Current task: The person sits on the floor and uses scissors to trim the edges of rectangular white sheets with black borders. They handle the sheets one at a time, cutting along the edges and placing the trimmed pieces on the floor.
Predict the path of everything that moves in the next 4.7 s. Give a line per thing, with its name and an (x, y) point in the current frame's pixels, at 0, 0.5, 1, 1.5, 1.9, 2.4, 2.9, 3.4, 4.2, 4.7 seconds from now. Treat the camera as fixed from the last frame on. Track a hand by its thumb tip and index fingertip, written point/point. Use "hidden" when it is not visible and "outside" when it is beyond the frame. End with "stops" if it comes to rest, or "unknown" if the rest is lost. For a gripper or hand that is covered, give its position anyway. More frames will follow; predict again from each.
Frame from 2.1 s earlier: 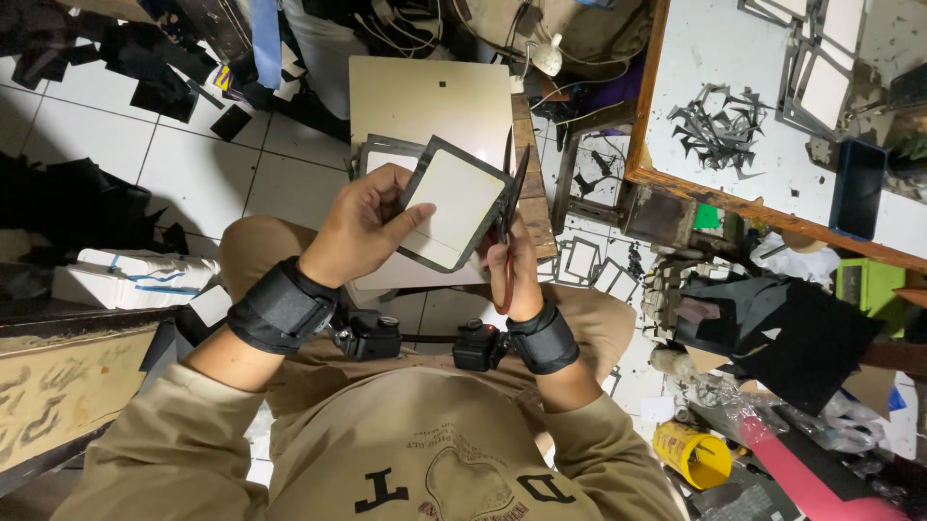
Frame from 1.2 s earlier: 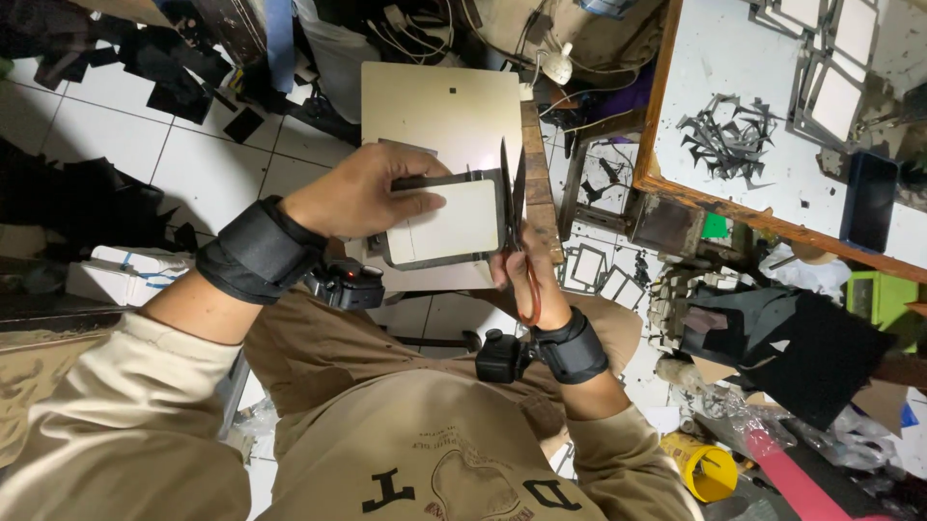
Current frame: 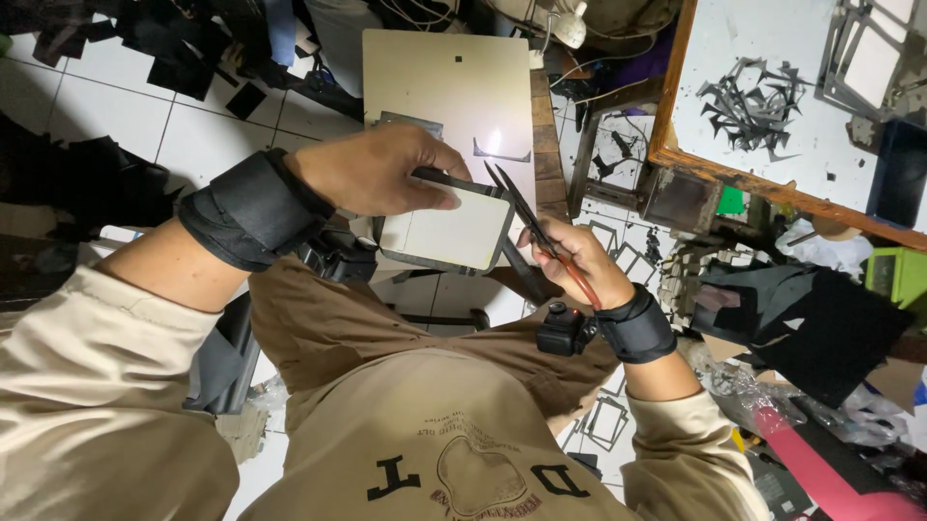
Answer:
scissors with orange handles: (543, 239) (545, 246) (565, 236) (537, 260) (552, 265) (567, 266) (549, 253) (550, 235) (565, 202) (540, 224)
white sheet with black border: (446, 223) (445, 229) (420, 113) (418, 68) stops
white sheet with black border: (414, 165) (414, 165) (414, 165) (414, 165) (414, 165) (414, 165) (410, 171) (417, 200) (561, 212) (634, 185)
left hand: (456, 207)/(468, 192) (454, 212)/(467, 200) (398, 120)/(395, 105) (515, 226)/(524, 200) (509, 176)/(509, 178) (418, 149)/(411, 130) (404, 188)/(405, 131) (414, 162)/(413, 134) (498, 208)/(490, 183) (481, 191)/(479, 171)
right hand: (532, 257)/(525, 248) (540, 269)/(532, 255) (567, 248)/(544, 249) (551, 282)/(515, 275) (578, 275)/(527, 272) (587, 278)/(542, 273) (563, 261)/(525, 260) (550, 242)/(526, 230) (520, 211)/(536, 188) (529, 243)/(540, 188)

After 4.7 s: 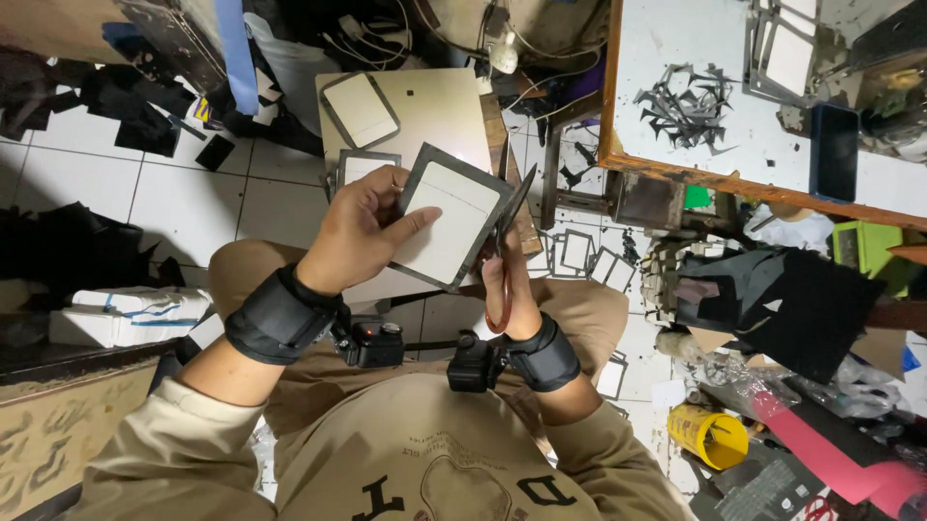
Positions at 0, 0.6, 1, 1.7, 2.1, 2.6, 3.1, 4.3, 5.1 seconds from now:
scissors with orange handles: (498, 239) (502, 240) (508, 252) (507, 275) (507, 273) (501, 276) (497, 259) (505, 234) (489, 228)
white sheet with black border: (448, 217) (437, 213) (398, 211) (399, 209) (409, 229) (414, 242) (423, 261) (432, 271) (428, 209)
left hand: (433, 215)/(430, 196) (433, 212)/(428, 188) (425, 193)/(423, 159) (422, 185)/(426, 156) (433, 207)/(441, 178) (431, 218)/(440, 188) (441, 244)/(451, 215) (451, 263)/(447, 243) (422, 201)/(425, 185)
right hand: (489, 258)/(494, 204) (495, 267)/(482, 219) (503, 278)/(488, 255) (498, 293)/(483, 275) (494, 288)/(484, 269) (505, 300)/(475, 274) (485, 268)/(471, 250) (481, 263)/(484, 243) (484, 243)/(475, 201)

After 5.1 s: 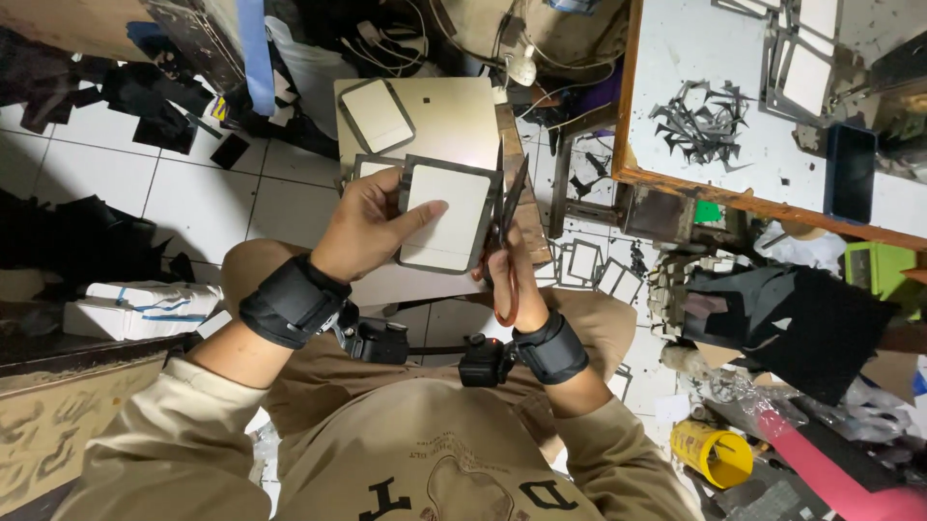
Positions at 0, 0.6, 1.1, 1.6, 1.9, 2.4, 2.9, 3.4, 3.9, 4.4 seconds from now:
scissors with orange handles: (503, 236) (504, 238) (512, 250) (515, 255) (512, 259) (522, 258) (540, 256) (551, 259) (522, 268) (539, 287)
white sheet with black border: (446, 216) (450, 220) (437, 212) (428, 220) (439, 244) (442, 252) (444, 262) (413, 162) (386, 112) (386, 112)
left hand: (439, 208)/(442, 192) (445, 212)/(450, 192) (442, 201)/(438, 188) (445, 204)/(440, 191) (462, 236)/(464, 215) (465, 246)/(469, 220) (468, 261)/(478, 231) (404, 157)/(399, 139) (496, 249)/(502, 196) (499, 186)/(504, 184)
right hand: (498, 250)/(490, 209) (494, 253)/(483, 214) (509, 263)/(491, 255) (511, 259)/(498, 267) (512, 278)/(481, 233) (507, 268)/(500, 261) (541, 285)/(533, 268) (556, 270)/(535, 272) (538, 281)/(504, 282) (572, 296)/(513, 297)

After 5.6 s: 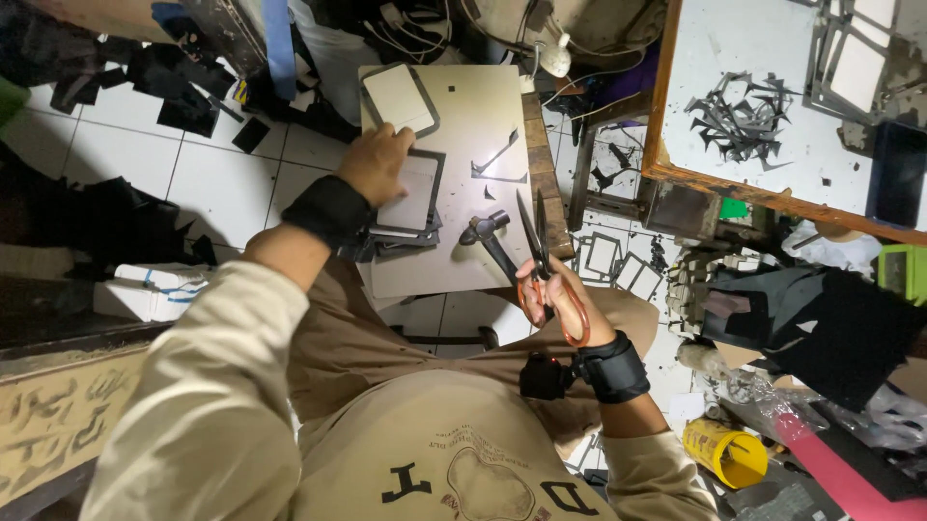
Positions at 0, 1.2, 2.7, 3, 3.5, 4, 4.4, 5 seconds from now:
scissors with orange handles: (542, 265) (530, 237) (527, 271) (528, 269) (521, 275) (519, 265) (529, 270) (545, 270)
white sheet with black border: (407, 192) (506, 210) (469, 224) (479, 240) (463, 260) (459, 272) (456, 275) (470, 231)
left hand: (406, 196)/(407, 147) (467, 210)/(463, 187) (457, 195)/(461, 173) (461, 212)/(464, 185) (457, 228)/(463, 209) (462, 245)/(469, 222) (462, 249)/(471, 231) (448, 206)/(446, 168)
right hand: (556, 277)/(520, 276) (523, 249)/(540, 206) (526, 295)/(505, 275) (522, 284)/(507, 271) (511, 282)/(498, 266) (512, 273)/(505, 232) (520, 284)/(508, 271) (532, 286)/(527, 275)

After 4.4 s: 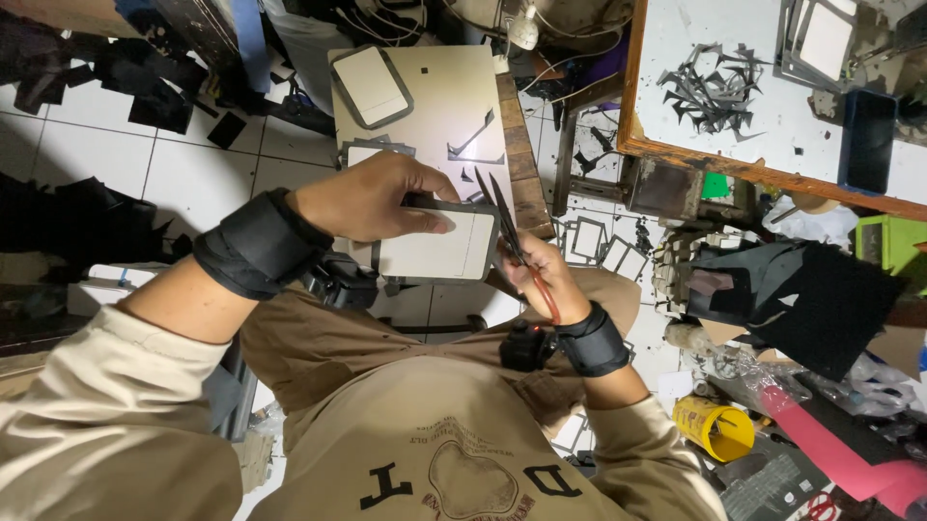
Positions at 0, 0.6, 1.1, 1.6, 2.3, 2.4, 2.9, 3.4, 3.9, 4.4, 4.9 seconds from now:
scissors with orange handles: (517, 253) (532, 253) (533, 241) (522, 208) (519, 216) (524, 218) (530, 230) (522, 230) (522, 233) (535, 236) (555, 234)
white sheet with black border: (437, 240) (440, 199) (449, 183) (469, 191) (464, 195) (463, 195) (444, 176) (451, 211) (443, 220) (442, 225) (433, 158)
left hand: (448, 231)/(456, 214) (432, 189)/(429, 152) (444, 164)/(438, 139) (455, 185)/(450, 164) (451, 184)/(450, 163) (449, 184)/(446, 165) (449, 158)/(448, 139) (475, 198)/(482, 181) (470, 205)/(475, 185) (462, 213)/(455, 195) (424, 154)/(427, 136)
right hand: (509, 267)/(496, 256) (521, 270)/(515, 259) (530, 252)/(514, 248) (496, 219)/(498, 203) (513, 225)/(500, 190) (517, 226)/(498, 201) (521, 234)/(509, 236) (516, 233)/(493, 214) (514, 238)/(492, 227) (528, 253)/(520, 248) (556, 232)/(536, 245)

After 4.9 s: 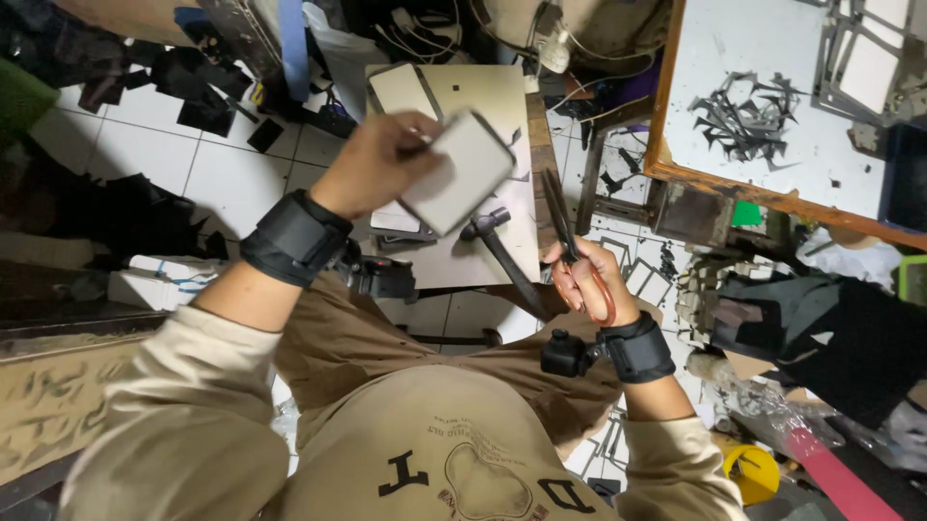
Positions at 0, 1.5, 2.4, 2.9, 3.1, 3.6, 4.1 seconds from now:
scissors with orange handles: (571, 252) (564, 275) (582, 295) (590, 312) (583, 313) (550, 292) (551, 275)
white sheet with black border: (455, 172) (413, 122) stops
white sheet with black border: (405, 191) (405, 191) (405, 191) (405, 191) (405, 191) (392, 225) (411, 223)
thin black trimmed strip: hidden hidden (503, 179) (491, 205) stops
left hand: (447, 168)/(451, 151) (512, 168)/(498, 122) (506, 154)/(507, 156) (482, 148)/(477, 144) (427, 185)/(419, 162) (401, 227)/(403, 181) (410, 204)/(408, 189)
right hand: (572, 250)/(552, 262) (593, 292)/(535, 281) (617, 310)/(549, 303) (624, 328)/(556, 311) (617, 326)/(551, 312) (579, 304)/(523, 298) (567, 288)/(526, 273)

